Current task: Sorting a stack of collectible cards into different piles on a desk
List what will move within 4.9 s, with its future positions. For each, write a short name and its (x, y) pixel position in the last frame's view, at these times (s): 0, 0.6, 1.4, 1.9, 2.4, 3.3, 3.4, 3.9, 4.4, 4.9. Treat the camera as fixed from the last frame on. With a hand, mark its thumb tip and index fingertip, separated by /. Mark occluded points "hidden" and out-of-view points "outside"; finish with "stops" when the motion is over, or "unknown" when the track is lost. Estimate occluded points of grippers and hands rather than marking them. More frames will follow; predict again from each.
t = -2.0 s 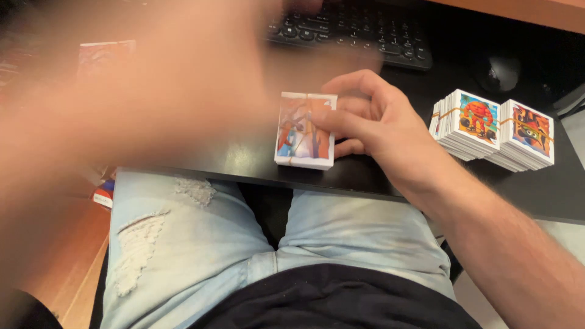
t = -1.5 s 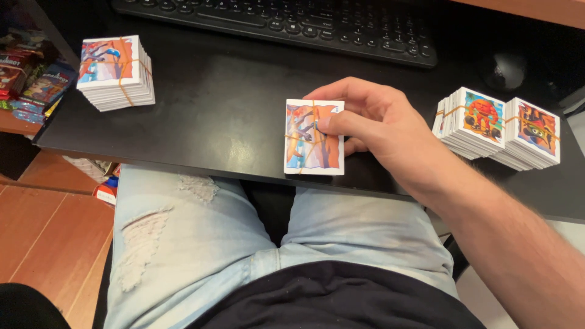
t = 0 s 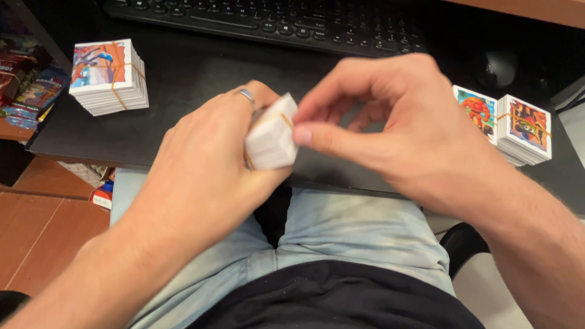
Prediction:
thick stack of collectible cards: (271, 135) (307, 154) (148, 55) (254, 123) (252, 128) (248, 133) (246, 132) (253, 134) (242, 132) (240, 133)
tan rubber band: (287, 120) (323, 116) (359, 139) hidden hidden hidden hidden hidden hidden hidden
small bunch of collectible cards: hidden hidden hidden hidden hidden (318, 129) (325, 128) (342, 125) (327, 122) (320, 124)
left hand: (282, 144)/(268, 137) (301, 173)/(313, 134) (168, 27)/(172, 11) (264, 109)/(277, 102) (265, 122)/(271, 109) (284, 129)/(293, 105) (281, 129)/(292, 103) (278, 135)/(282, 110) (270, 134)/(270, 109) (275, 130)/(283, 110)
right hand: (293, 134)/(295, 127) (342, 123)/(339, 127) (411, 135)/(399, 127) unknown

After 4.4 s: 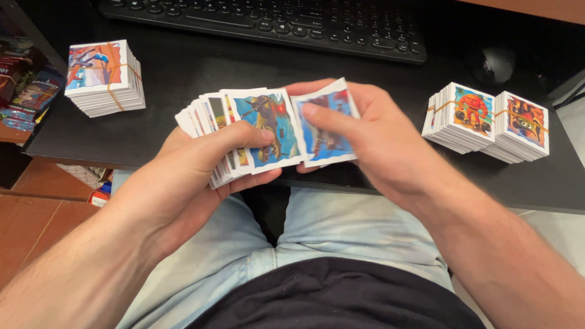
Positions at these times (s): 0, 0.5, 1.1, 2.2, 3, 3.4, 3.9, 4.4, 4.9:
thick stack of collectible cards: (242, 135) (241, 136) (243, 134) (236, 134) (240, 134) (232, 133) (233, 130) (237, 133) (232, 128)
small bunch of collectible cards: (327, 123) (321, 127) (315, 122) (330, 106) (334, 107) (319, 111) (328, 111) (316, 115) (330, 115)
left hand: (271, 137)/(270, 112) (276, 133)/(283, 112) (287, 134)/(290, 121) (272, 131)/(269, 109) (271, 131)/(271, 114) (265, 134)/(266, 115) (267, 130)/(269, 113) (279, 132)/(282, 109) (268, 124)/(267, 104)
right hand: (300, 109)/(283, 98) (268, 119)/(262, 129) (254, 110)/(253, 135) (314, 97)/(287, 69) (305, 80)/(287, 83) (291, 105)/(274, 79) (282, 89)/(276, 87) (261, 103)/(258, 93) (306, 100)/(296, 81)

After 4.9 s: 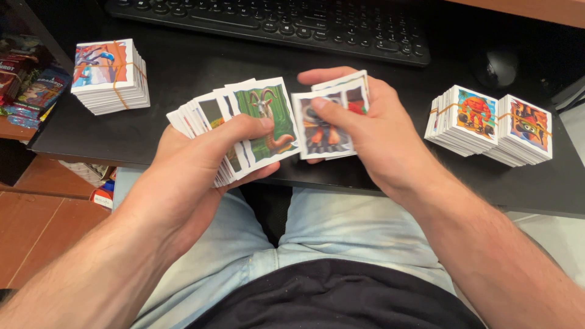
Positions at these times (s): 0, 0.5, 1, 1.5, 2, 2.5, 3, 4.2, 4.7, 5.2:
thick stack of collectible cards: (236, 128) (201, 105) (257, 137) (260, 148) (249, 143) (239, 137) (244, 138) (244, 141) (261, 145) (261, 146)
small bunch of collectible cards: (333, 116) (376, 97) (359, 113) (339, 133) (333, 126) (330, 116) (348, 113) (333, 121) (350, 118) (343, 121)
left hand: (272, 124)/(270, 105) (225, 87)/(216, 75) (282, 134)/(287, 117) (294, 148)/(300, 129) (278, 144)/(285, 122) (273, 130)/(285, 109) (280, 135)/(281, 115) (285, 140)/(301, 105) (290, 143)/(301, 123) (289, 138)/(298, 126)
right hand: (310, 101)/(300, 82) (380, 83)/(358, 54) (349, 69)/(318, 80) (305, 82)/(285, 115) (309, 120)/(292, 100) (277, 116)/(270, 100) (330, 101)/(306, 80) (279, 119)/(268, 115) (338, 101)/(303, 84) (321, 112)/(301, 95)

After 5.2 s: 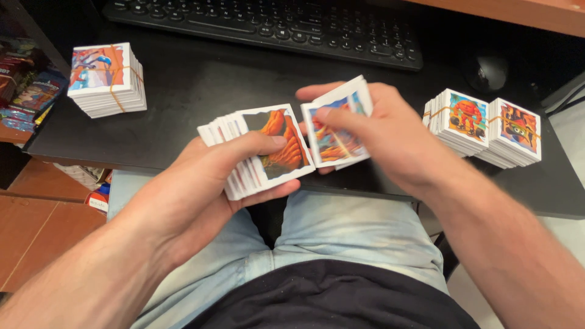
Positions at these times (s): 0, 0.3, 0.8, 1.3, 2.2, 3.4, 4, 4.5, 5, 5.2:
thick stack of collectible cards: (258, 149) (258, 149) (247, 144) (247, 137) (246, 146) (237, 142) (244, 136) (246, 143) (242, 138) (243, 133)
small bunch of collectible cards: (338, 124) (331, 127) (340, 113) (348, 115) (334, 131) (326, 122) (337, 127) (325, 131) (326, 130) (337, 123)
left hand: (285, 141)/(294, 129) (285, 145)/(292, 133) (271, 131)/(285, 115) (270, 128)/(280, 120) (271, 143)/(279, 124) (266, 133)/(282, 119) (267, 131)/(270, 116) (277, 135)/(290, 119) (269, 132)/(267, 114) (267, 129)/(261, 108)
right hand: (317, 115)/(297, 98) (279, 112)/(274, 127) (286, 118)/(279, 102) (332, 103)/(301, 79) (306, 127)/(288, 110) (275, 115)/(267, 109) (322, 114)/(293, 98) (272, 123)/(278, 127) (275, 118)/(280, 114) (342, 52)/(291, 90)

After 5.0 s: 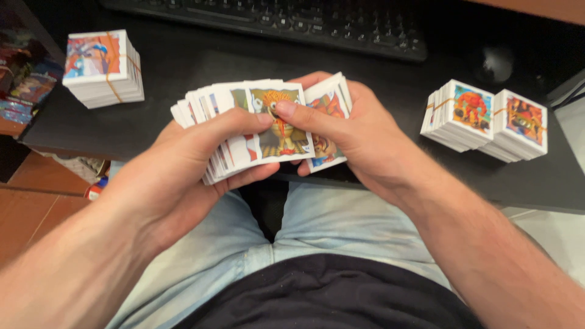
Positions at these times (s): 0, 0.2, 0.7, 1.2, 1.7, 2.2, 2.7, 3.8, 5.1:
small bunch of collectible cards: (327, 121) (339, 114) (327, 120) (344, 102) (334, 108) (329, 112) (318, 119) (340, 104) (318, 113)
left hand: (270, 122)/(267, 104) (267, 118)/(261, 98) (272, 114)/(269, 97) (269, 128)/(261, 107) (270, 124)/(267, 108) (275, 125)/(278, 111) (281, 131)/(283, 111) (274, 132)/(272, 118) (275, 131)/(279, 113)
right hand: (276, 108)/(280, 104) (345, 40)/(292, 80) (287, 79)/(270, 103) (329, 88)/(296, 72) (301, 105)/(285, 84) (275, 104)/(265, 98) (263, 103)/(264, 111) (325, 88)/(289, 79) (272, 93)/(262, 95)

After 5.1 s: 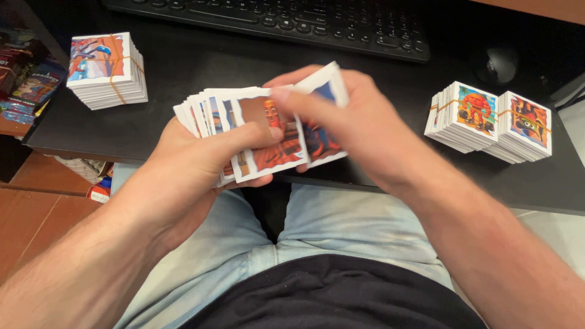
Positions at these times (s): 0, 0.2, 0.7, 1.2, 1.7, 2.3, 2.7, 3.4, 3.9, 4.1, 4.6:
small bunch of collectible cards: (323, 114) (326, 111) (321, 118) (322, 120) (326, 113) (329, 108) (341, 105) (323, 114) (332, 109) (325, 119) (322, 109)
left hand: (279, 132)/(283, 114) (280, 134)/(282, 110) (285, 139)/(290, 114) (287, 139)/(281, 127) (282, 138)/(286, 116) (269, 125)/(280, 106) (278, 127)/(288, 107) (280, 127)/(290, 102) (273, 129)/(277, 101) (269, 118)/(285, 96) (274, 121)/(277, 96)
right hand: (277, 94)/(266, 96) (275, 108)/(265, 93) (264, 113)/(261, 105) (267, 108)/(261, 103) (291, 89)/(276, 90) (292, 86)/(278, 93) (292, 114)/(277, 92) (270, 109)/(264, 96) (299, 74)/(279, 88) (269, 103)/(273, 128) (271, 88)/(264, 95)

